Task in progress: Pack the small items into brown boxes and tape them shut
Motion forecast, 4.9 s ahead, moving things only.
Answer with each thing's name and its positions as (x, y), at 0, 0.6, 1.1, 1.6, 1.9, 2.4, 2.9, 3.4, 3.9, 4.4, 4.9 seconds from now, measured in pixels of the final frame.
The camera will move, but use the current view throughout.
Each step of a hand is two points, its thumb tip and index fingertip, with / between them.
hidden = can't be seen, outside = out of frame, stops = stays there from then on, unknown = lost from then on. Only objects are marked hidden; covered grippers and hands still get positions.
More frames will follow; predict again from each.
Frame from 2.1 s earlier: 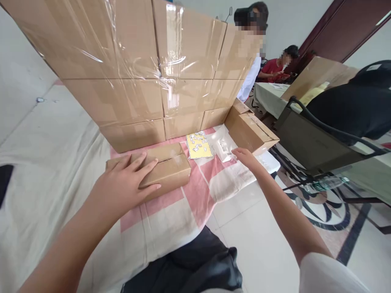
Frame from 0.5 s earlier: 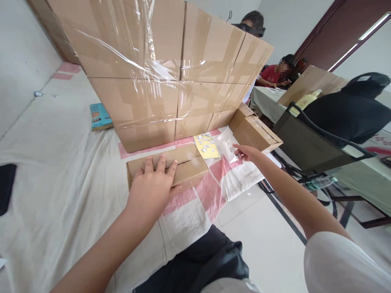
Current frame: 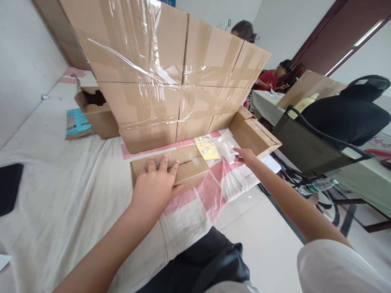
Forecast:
strip of clear tape: hidden hidden hidden hidden hidden hidden hidden (230, 161) (228, 166) (207, 196) hidden
left hand: (176, 181)/(175, 162) (176, 181)/(174, 162) (176, 181)/(175, 162) (177, 181)/(175, 162) (177, 179)/(175, 162) (176, 179)/(175, 162) (177, 179)/(174, 162) (177, 179)/(176, 162) (182, 177)/(179, 163) (202, 193)/(198, 201) (115, 190)/(114, 210)
right hand: (230, 148)/(237, 151) (233, 153)/(242, 159) (235, 152)/(236, 160) (234, 154)/(234, 162) (235, 154)/(234, 163) (236, 156)/(235, 162) (236, 159)/(237, 163) (233, 163)/(235, 164) (236, 169)/(230, 176) (203, 199)/(201, 203) (208, 163)/(210, 170)

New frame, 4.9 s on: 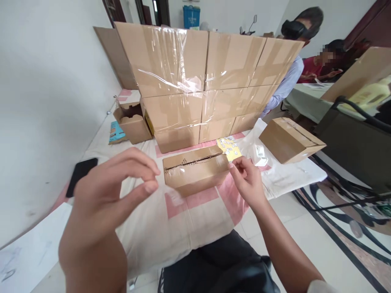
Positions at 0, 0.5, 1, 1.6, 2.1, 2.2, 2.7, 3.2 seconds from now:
strip of clear tape: (169, 190) (170, 168) (171, 168) (169, 164) (172, 167) (172, 167) (177, 167) (177, 167)
left hand: (154, 173)/(153, 187) (175, 172)/(169, 170) (174, 174)/(168, 168) (178, 168)/(182, 154) (180, 177)/(182, 156) (179, 175)/(182, 155) (180, 169)/(180, 159) (168, 153)/(171, 158)
right hand: (227, 162)/(229, 170) (198, 164)/(194, 153) (198, 163)/(194, 153) (198, 163)/(194, 152) (198, 164)/(194, 154) (198, 164)/(194, 153) (202, 162)/(198, 154) (235, 142)/(232, 143)

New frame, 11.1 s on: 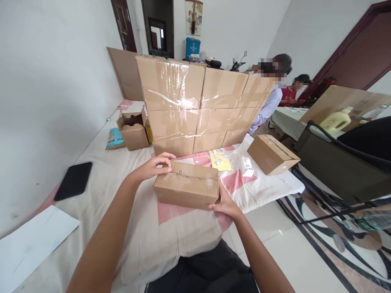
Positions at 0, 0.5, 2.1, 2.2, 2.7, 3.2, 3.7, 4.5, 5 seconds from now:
closed brown cardboard box: (187, 184) (180, 186) (316, 196) (314, 194) (292, 173) (290, 171) (284, 175) (285, 165) (279, 160)
taped brown cardboard box: (272, 154) (272, 154) (272, 154) (272, 154) (259, 143) (256, 137) stops
left hand: (173, 169)/(167, 173) (172, 171)/(170, 166) unknown
right hand: (207, 207)/(212, 174) (207, 210)/(211, 175) (314, 217)/(333, 215) (311, 214)/(330, 210) (290, 192)/(305, 187) (303, 183)/(326, 178) (259, 149)/(272, 142) (255, 140)/(266, 133) (267, 151)/(279, 139)

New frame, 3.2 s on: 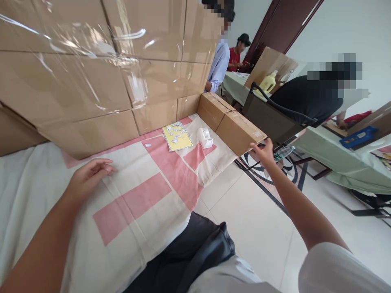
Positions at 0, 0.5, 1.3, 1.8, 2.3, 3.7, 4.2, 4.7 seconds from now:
closed brown cardboard box: (241, 133) (237, 137) (236, 127) (232, 124) (233, 122) (229, 123) stops
open brown cardboard box: outside outside outside outside outside outside (68, 197) (125, 182)
blue and yellow soft packet: outside outside outside outside outside outside (125, 228) (149, 223)
left hand: (112, 169)/(111, 164) (115, 169)/(114, 166) (120, 169)/(118, 171) (118, 170)/(117, 171) (118, 167)/(118, 168) outside (110, 237)/(82, 253) (142, 243)/(136, 225)
right hand: (252, 142)/(266, 134) (215, 117)/(227, 108) (212, 107)/(220, 99) (223, 118)/(232, 103) (218, 104)/(230, 96) outside (122, 203)/(148, 188) (165, 188)/(155, 185)

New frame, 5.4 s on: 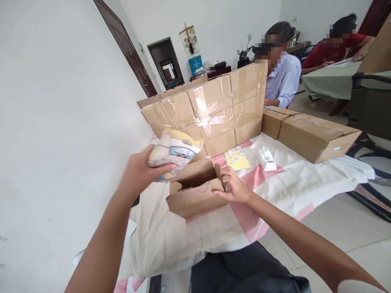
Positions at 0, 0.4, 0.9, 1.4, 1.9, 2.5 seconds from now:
blue and yellow soft packet: (174, 153) (206, 186) (207, 188) (207, 189) (207, 189) hidden
left hand: (175, 168)/(163, 160) (203, 194)/(205, 191) (201, 188)/(194, 193) (194, 200)/(192, 203) (191, 195)/(186, 202) (155, 208)/(167, 202)
right hand: (214, 191)/(221, 184) (217, 184)/(226, 179) (222, 182)/(225, 178) (221, 188)/(220, 175) (221, 188)/(220, 179) (216, 197)/(208, 190)

